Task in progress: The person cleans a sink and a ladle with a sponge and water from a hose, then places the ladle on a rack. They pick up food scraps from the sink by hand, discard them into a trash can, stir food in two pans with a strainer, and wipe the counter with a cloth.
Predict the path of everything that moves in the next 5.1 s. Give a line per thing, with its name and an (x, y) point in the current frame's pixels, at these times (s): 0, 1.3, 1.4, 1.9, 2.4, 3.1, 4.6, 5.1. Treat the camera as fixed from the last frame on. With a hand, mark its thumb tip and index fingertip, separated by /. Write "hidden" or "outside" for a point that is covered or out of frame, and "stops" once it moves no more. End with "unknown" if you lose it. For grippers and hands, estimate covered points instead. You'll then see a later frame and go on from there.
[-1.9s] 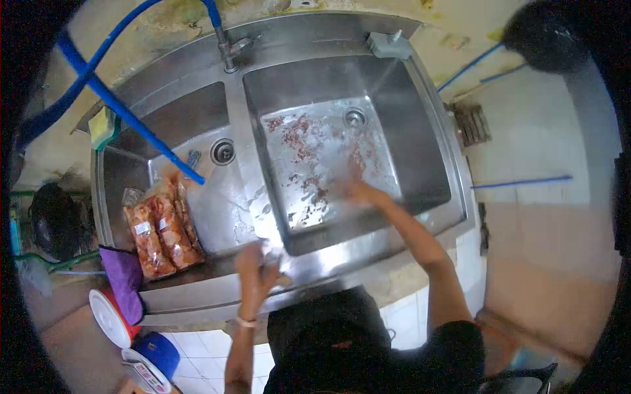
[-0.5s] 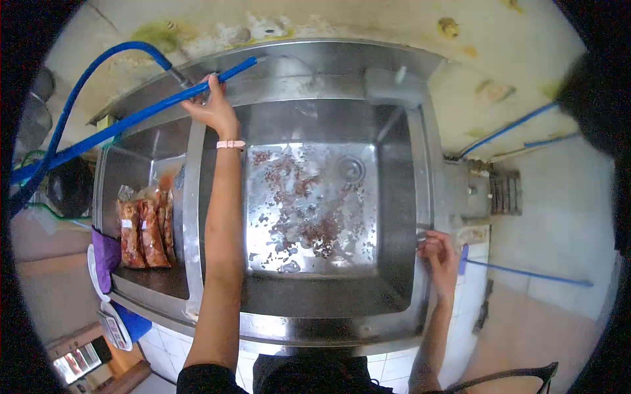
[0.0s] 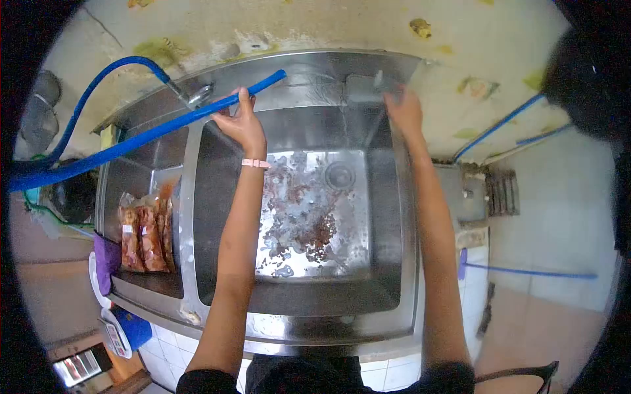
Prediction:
blue water hose: (108, 154) (99, 179) (98, 176) (91, 176) (90, 174) (136, 151) (108, 194) (118, 225)
grey soap pump bottle: (370, 91) (288, 88) (325, 88) (323, 92) (344, 90) (444, 82) (359, 91) (370, 92)
left hand: (241, 91)/(223, 97) (180, 142)/(171, 147) (179, 144)/(169, 148) (179, 152)/(170, 154) (180, 150)/(170, 153) (262, 90)/(243, 94) (193, 163)/(182, 164) (279, 198)/(259, 193)
right hand: (385, 96)/(400, 90) (280, 83)/(290, 84) (303, 82)/(311, 84) (320, 85)/(326, 87) (346, 82)/(355, 84) (461, 69)/(464, 81) (363, 83)/(378, 76) (464, 165)/(463, 159)

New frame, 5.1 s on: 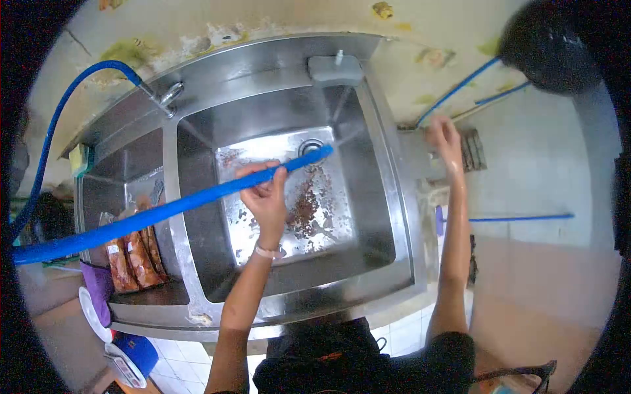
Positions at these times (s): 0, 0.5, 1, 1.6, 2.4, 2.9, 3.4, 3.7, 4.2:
blue water hose: (133, 224) (140, 288) (112, 271) (120, 284) (138, 278) (139, 275) (149, 282) (150, 279) (143, 280)
reddish-brown food scraps: (301, 202) (301, 202) (301, 202) (301, 202) (301, 202) (282, 172) (271, 174) (263, 174) (265, 170)
left hand: (282, 172)/(262, 169) (312, 290)/(295, 284) (230, 287)/(218, 280) (187, 268)/(176, 261) (183, 266)/(177, 265) (181, 264)/(175, 264) (178, 275)/(175, 273) (178, 272)/(175, 272) (178, 276)/(169, 267)
right hand: (433, 124)/(431, 120) (448, 270)/(443, 264) (356, 241)/(352, 240) (245, 271)/(236, 266) (297, 247)/(285, 242) (313, 193)/(325, 183) (315, 141)/(326, 135) (313, 136)/(318, 128) (242, 246)/(232, 236)

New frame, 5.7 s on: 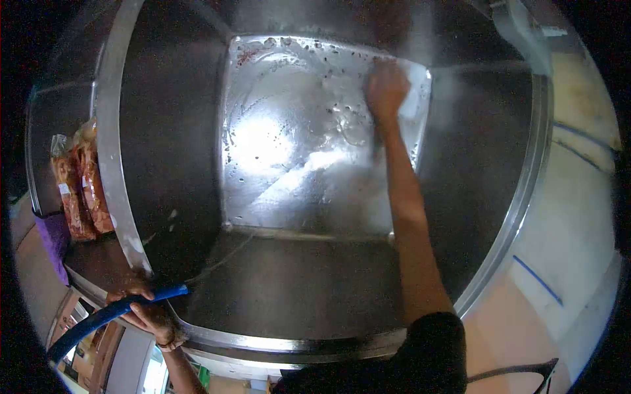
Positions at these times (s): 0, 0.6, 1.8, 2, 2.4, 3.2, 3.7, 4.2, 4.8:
clear plastic scrap: hidden hidden hidden hidden hidden hidden (163, 360) (168, 364) (215, 374)
reddish-brown food scraps: (385, 87) (388, 101) (384, 97) (384, 96) (384, 96) (365, 127) (376, 218) (359, 314) (139, 384)
left hand: (130, 305)/(117, 296) (139, 299)/(117, 290) (130, 297)/(112, 285) (128, 298)/(114, 287) (126, 300)/(116, 284) (127, 294)/(112, 280) (156, 361)/(127, 351) (171, 364)/(166, 363) (216, 372)/(214, 372)
right hand: (375, 69)/(383, 58) (379, 95)/(388, 85) (373, 101)/(382, 93) (368, 104)/(374, 93) (369, 84)/(377, 91) (365, 112)/(354, 124) (363, 210)/(356, 222) (327, 333)/(326, 338) (121, 393)/(129, 391)

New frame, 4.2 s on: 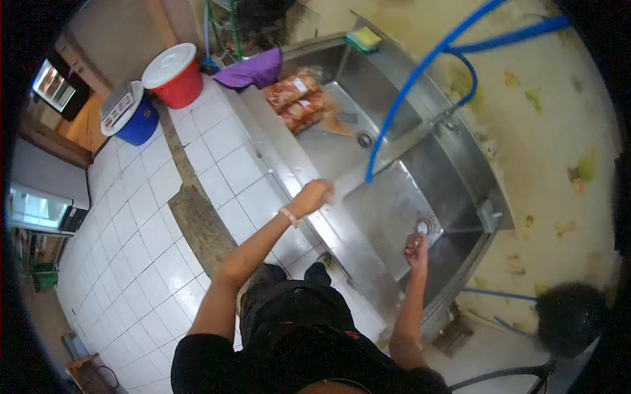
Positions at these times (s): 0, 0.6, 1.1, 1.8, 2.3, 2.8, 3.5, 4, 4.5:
clear plastic scrap: (325, 195) (142, 281) (177, 367) (97, 349) (105, 350) (70, 341) hidden hidden hidden
reddish-brown food scraps: (414, 250) (307, 171) (100, 166) (48, 228) (39, 252) (32, 266) hidden hidden hidden
left hand: (329, 197)/(330, 193) (145, 280)/(144, 278) (177, 363)/(178, 365) (97, 346)/(98, 347) (104, 350)/(104, 349) (70, 338)/(70, 338) (66, 331)/(67, 331) unknown
right hand: (420, 232)/(416, 236) (306, 147)/(301, 156) (96, 160)/(98, 166) (45, 225)/(46, 228) (37, 251)/(38, 253) (30, 265)/(32, 267) unknown

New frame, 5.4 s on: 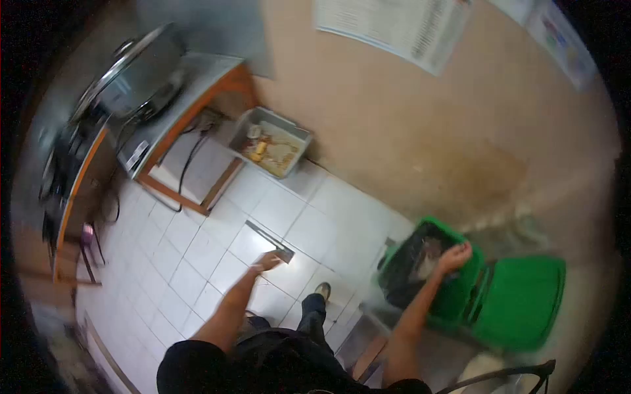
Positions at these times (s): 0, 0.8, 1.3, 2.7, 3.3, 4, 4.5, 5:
right hand: (458, 244)/(461, 243) (253, 267)/(258, 271) (110, 202)/(115, 209) (77, 161)/(80, 159) (100, 152)/(105, 151) (70, 143)/(74, 140) stops

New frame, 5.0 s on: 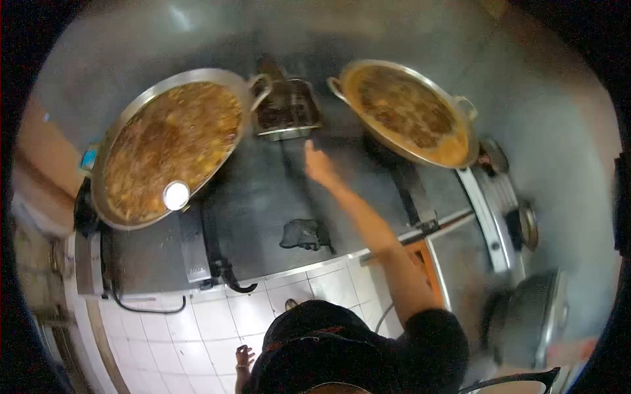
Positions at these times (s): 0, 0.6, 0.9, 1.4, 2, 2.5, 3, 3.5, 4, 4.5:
long-handled mesh strainer: (276, 84) (450, 55) (462, 100) (458, 147) (450, 132) (456, 122) (460, 115) (468, 96) (468, 103) (455, 93)
left hand: (247, 346)/(246, 345) (281, 331)/(277, 331) (307, 333)/(305, 332) (310, 329)/(309, 329) (314, 325)/(312, 325) (358, 302)/(355, 300) (434, 237)/(437, 228) (431, 228)/(434, 224) (429, 227)/(431, 224) (404, 241)/(410, 230)
right hand: (307, 160)/(311, 145) (485, 141)/(489, 121) (494, 163)/(494, 154) (493, 181)/(489, 175) (496, 193)/(497, 189) (497, 207)/(499, 201) (497, 203)/(500, 195) (493, 195)/(498, 188) (494, 199)/(496, 184) (490, 183)/(490, 173)

